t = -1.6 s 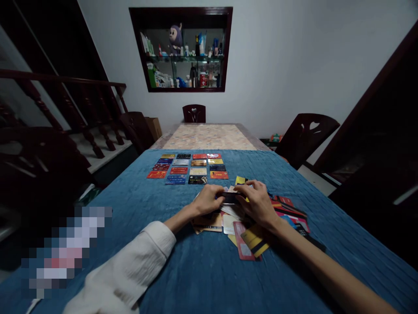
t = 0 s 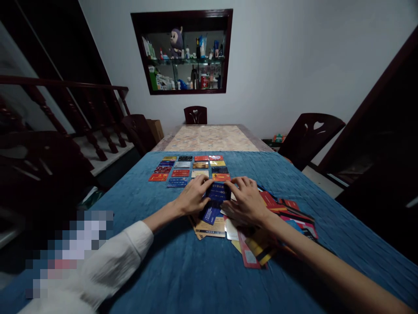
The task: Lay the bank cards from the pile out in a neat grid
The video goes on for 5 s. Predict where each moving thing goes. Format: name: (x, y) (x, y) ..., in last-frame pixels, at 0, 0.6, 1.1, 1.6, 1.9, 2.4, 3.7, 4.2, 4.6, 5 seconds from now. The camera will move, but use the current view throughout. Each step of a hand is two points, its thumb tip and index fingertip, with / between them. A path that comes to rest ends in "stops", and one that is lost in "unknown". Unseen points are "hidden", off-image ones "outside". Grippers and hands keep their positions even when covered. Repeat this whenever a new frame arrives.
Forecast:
dark blue bank card: (219, 192) (190, 183) (178, 182) stops
left hand: (208, 199)/(217, 183) (181, 190)/(188, 179) (169, 189)/(176, 180) (167, 189)/(178, 179) (168, 188)/(176, 182) (168, 189)/(175, 185) (218, 222)/(211, 213) (211, 218)/(210, 212) (210, 216)/(208, 209) (209, 215)/(209, 208)
right hand: (225, 198)/(224, 184) (198, 191)/(196, 178) (186, 188)/(186, 180) (186, 189)/(186, 181) (186, 188)/(184, 182) (186, 188)/(185, 185) (221, 208)/(211, 201) (223, 215)/(217, 206) (219, 215)/(213, 205) (220, 215)/(212, 204)

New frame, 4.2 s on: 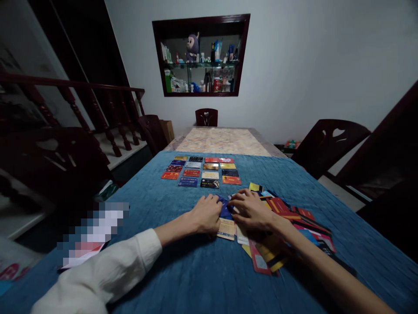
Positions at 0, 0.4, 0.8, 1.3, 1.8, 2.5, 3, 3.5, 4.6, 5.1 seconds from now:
dark blue bank card: (225, 211) (224, 210) (224, 210) (223, 209) (220, 205) (221, 203) (222, 199) (225, 191) (222, 198) (220, 200)
left hand: (220, 218)/(220, 212) (220, 216)/(218, 210) (219, 215)/(219, 209) (217, 217)/(218, 212) (212, 213)/(215, 214) (203, 202)/(206, 207) (207, 202)/(211, 207) (220, 196)/(224, 190) (215, 199)/(217, 199) (208, 203)/(213, 202)
right hand: (233, 216)/(226, 207) (229, 216)/(223, 205) (230, 217)/(222, 205) (229, 216)/(221, 208) (227, 208)/(222, 207) (234, 202)/(227, 199) (233, 198)/(230, 196) (234, 193)/(225, 190) (232, 202)/(229, 202) (231, 199)/(225, 198)

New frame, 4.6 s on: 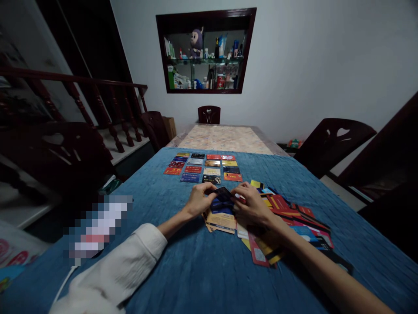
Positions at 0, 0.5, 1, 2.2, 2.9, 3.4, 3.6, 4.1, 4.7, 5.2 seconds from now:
dark blue bank card: (223, 193) (221, 195) (221, 199) (219, 194) (220, 195) (212, 191) (207, 184) (193, 175) (188, 176) (187, 176)
left hand: (216, 194)/(218, 194) (209, 198)/(214, 197) (213, 199)/(217, 196) (211, 199)/(217, 186) (209, 201)/(218, 186) (204, 196)/(213, 182) (197, 191)/(207, 177) (185, 181)/(194, 171) (181, 182)/(189, 177) (180, 183)/(188, 180)
right hand: (233, 197)/(230, 198) (232, 194)/(226, 194) (229, 197)/(224, 194) (231, 200)/(224, 187) (230, 201)/(225, 188) (223, 198)/(220, 184) (216, 193)/(213, 180) (203, 183)/(202, 172) (198, 183)/(197, 176) (197, 183)/(196, 177)

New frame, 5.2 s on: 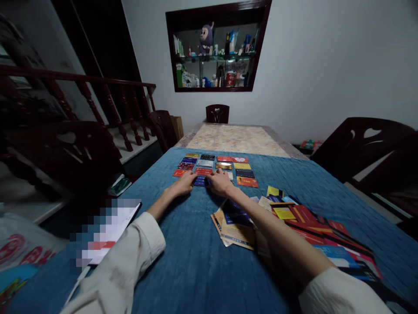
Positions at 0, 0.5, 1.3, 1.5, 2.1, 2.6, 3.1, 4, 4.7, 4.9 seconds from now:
light blue bank card: (335, 255) (335, 255) (335, 255) (335, 255) (335, 255) (326, 247) (319, 240) (307, 237) (309, 231) (306, 231)
left hand: (190, 186)/(198, 183) (192, 184)/(199, 181) (193, 184)/(202, 181) (204, 183)/(210, 183) (252, 214)/(259, 210) (347, 283)/(349, 267) (313, 260)/(308, 249) (297, 246)/(289, 236) unknown
right hand: (208, 186)/(207, 180) (208, 186)/(207, 180) (219, 184)/(217, 178) (237, 188)/(234, 183) (298, 209)/(293, 207) (318, 218)/(310, 214) (315, 230)/(306, 222) (312, 249)/(299, 228) (317, 234)/(305, 232) (317, 233)/(304, 229)

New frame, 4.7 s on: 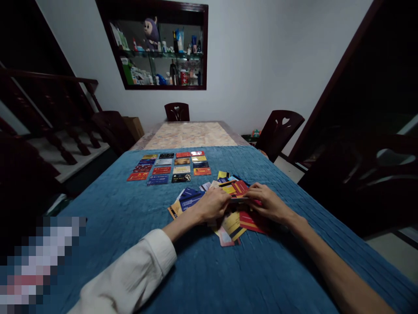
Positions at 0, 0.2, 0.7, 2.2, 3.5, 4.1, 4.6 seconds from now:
light blue bank card: (239, 200) (237, 200) (235, 199) (233, 196) (227, 183) (221, 164) (217, 155)
right hand: (246, 200)/(240, 202) (247, 200)/(240, 200) (247, 198)/(237, 190) (244, 201)/(235, 186) (239, 191)/(233, 179) (231, 169)/(225, 163) (227, 159)/(221, 156)

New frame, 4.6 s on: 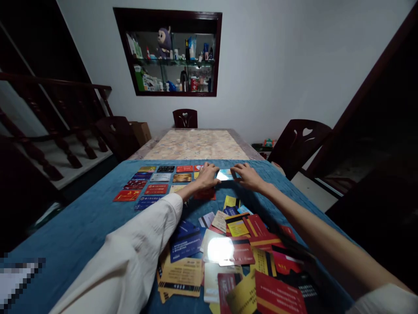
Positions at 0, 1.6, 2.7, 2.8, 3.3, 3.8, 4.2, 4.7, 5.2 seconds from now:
right hand: (237, 179)/(230, 173) (226, 171)/(224, 168) (243, 196)/(239, 196) (245, 201)/(240, 201) (249, 219)/(242, 219) (247, 226)/(241, 228) (250, 216)/(242, 214) (251, 221)/(244, 215) (253, 223)/(242, 210)

